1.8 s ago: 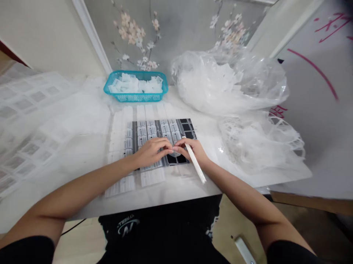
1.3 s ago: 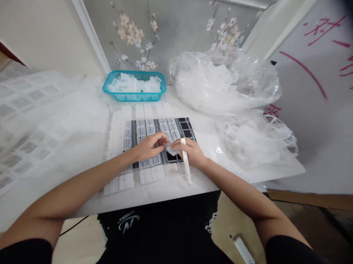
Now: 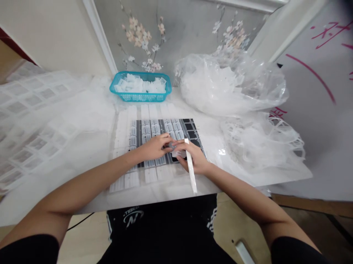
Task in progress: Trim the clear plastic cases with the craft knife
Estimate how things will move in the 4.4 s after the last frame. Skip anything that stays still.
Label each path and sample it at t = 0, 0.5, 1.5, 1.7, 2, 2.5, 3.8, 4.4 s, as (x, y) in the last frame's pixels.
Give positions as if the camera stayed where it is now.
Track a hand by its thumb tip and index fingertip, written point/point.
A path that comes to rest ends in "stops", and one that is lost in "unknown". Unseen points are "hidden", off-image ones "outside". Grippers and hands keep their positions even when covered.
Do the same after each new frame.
white craft knife: (190, 166) (209, 153) (191, 159) (195, 160) (197, 163) (194, 163) (213, 164) (205, 169)
clear plastic case: (177, 150) (186, 140) (176, 140) (178, 139) (180, 145) (177, 147) (193, 141) (185, 149)
left hand: (174, 148)/(178, 145) (175, 154)/(178, 144) (177, 137)/(174, 143) (176, 139)/(175, 141) (172, 147)/(179, 144) (173, 146)/(175, 147) (164, 128)/(163, 131) (177, 149)/(182, 143)
right hand: (180, 157)/(176, 154) (188, 141)/(194, 142) (176, 154)/(178, 143) (179, 148)/(179, 144) (180, 151)/(178, 146) (179, 147)/(177, 150) (202, 144)/(196, 146) (191, 153)/(187, 155)

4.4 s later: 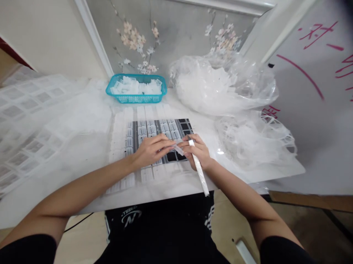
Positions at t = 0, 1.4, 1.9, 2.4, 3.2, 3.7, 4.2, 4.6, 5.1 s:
white craft knife: (199, 166) (182, 115) (180, 112) (211, 147) (202, 146) (200, 147) (188, 143) (194, 146) (194, 149)
clear plastic case: (179, 144) (179, 144) (179, 144) (179, 144) (179, 144) (158, 112) (167, 123) (176, 128) (175, 133)
left hand: (171, 148)/(176, 142) (192, 190)/(205, 180) unknown
right hand: (185, 152)/(181, 154) (170, 96)/(170, 97) (171, 100)/(168, 102) (190, 146)/(194, 148) (190, 148)/(193, 149) (189, 149)/(192, 149) (176, 131)/(172, 123) (178, 135)/(180, 134) (176, 137)/(176, 137)

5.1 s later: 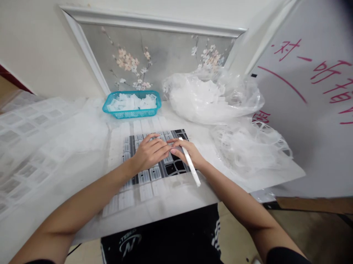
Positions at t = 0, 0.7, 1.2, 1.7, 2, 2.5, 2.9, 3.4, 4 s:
white craft knife: (190, 161) (190, 162) (189, 167) (198, 167) (195, 167) (195, 170) (197, 172) (196, 166) (194, 148)
clear plastic case: (171, 145) (170, 142) (169, 147) (174, 143) (174, 144) (175, 147) (176, 149) (174, 148) (137, 101)
left hand: (167, 152)/(172, 151) (165, 141)/(166, 142) (163, 135)/(161, 138) (166, 143)/(167, 138) (166, 149)/(170, 145) (149, 129)/(149, 130) (166, 149)/(164, 151) (171, 151)/(169, 150) (143, 106)/(138, 95)
right hand: (172, 150)/(171, 150) (175, 148)/(174, 148) (175, 149)/(173, 150) (181, 145)/(179, 147) (178, 148)/(177, 150) (181, 151)/(177, 154) (182, 156)/(179, 158) (180, 150)/(177, 146) (183, 137)/(178, 133)

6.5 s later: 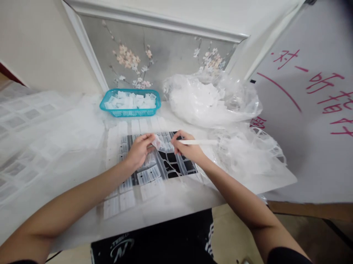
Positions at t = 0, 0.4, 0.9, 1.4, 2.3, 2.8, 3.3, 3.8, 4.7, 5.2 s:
white craft knife: (196, 142) (182, 157) (179, 161) (188, 155) (196, 149) (198, 150) (194, 158) (190, 154) (194, 161) (194, 162)
clear plastic case: (157, 142) (161, 156) (164, 153) (168, 149) (177, 138) (174, 140) (168, 146) (168, 151) stops
left hand: (156, 136)/(156, 137) (162, 143)/(161, 140) (159, 148)/(163, 146) (162, 150)/(165, 151) (163, 156)/(159, 161) (164, 153)/(165, 148) (162, 151)/(164, 152) (157, 148)/(158, 150) (163, 156)/(165, 158) (163, 157)/(164, 158)
right hand: (173, 142)/(173, 144) (166, 144)/(170, 151) (166, 155)/(173, 150) (170, 148)/(179, 144) (181, 137)/(190, 140) (182, 139)/(188, 139) (174, 146)/(180, 144) (171, 149)/(179, 149) stops

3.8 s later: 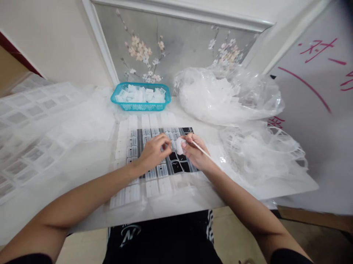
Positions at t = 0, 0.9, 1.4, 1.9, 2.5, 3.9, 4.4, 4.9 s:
white craft knife: (203, 151) (208, 158) (207, 159) (219, 153) (207, 166) (206, 149) (202, 149) (204, 147)
clear plastic case: (180, 146) (181, 146) (181, 146) (190, 144) (186, 143) hidden hidden hidden
clear plastic case: hidden hidden hidden (182, 146) (182, 146) (182, 146) (182, 146) (158, 125)
left hand: (167, 142)/(168, 145) (174, 151)/(176, 153) (174, 152)/(175, 153) (167, 148)/(168, 151) (175, 144)/(175, 148) (185, 146)/(192, 143) (184, 150)/(188, 149) (162, 118)/(161, 119)
right hand: (183, 144)/(191, 144) (185, 145)/(193, 145) (183, 145)/(192, 146) (192, 143)/(201, 142) (191, 151)/(200, 154) (193, 148)/(197, 147) (190, 150)/(194, 150) (189, 150)/(194, 148)

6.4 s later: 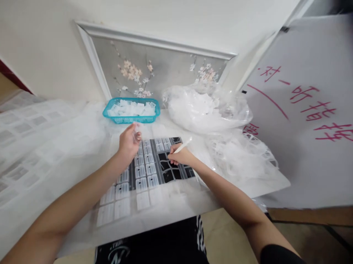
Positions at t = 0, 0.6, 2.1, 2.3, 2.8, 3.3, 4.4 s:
white craft knife: (182, 147) (171, 166) (188, 154) (192, 141) (189, 141) (189, 141) (184, 144)
clear plastic case: (136, 133) (153, 148) (159, 146) (141, 116) hidden hidden hidden
clear plastic case: (138, 136) (153, 150) (159, 147) (141, 117) hidden hidden hidden
left hand: (140, 125)/(139, 126) (152, 141)/(154, 143) (162, 153)/(158, 140) (145, 120)/(137, 112) (174, 149)/(177, 146) (173, 149)/(174, 146) (163, 151)/(168, 147)
right hand: (169, 155)/(173, 154) (156, 156)/(155, 149) (172, 139)/(167, 143) (180, 134)/(171, 141) (175, 149)/(179, 147) (174, 150)/(178, 147) (167, 151)/(171, 149)

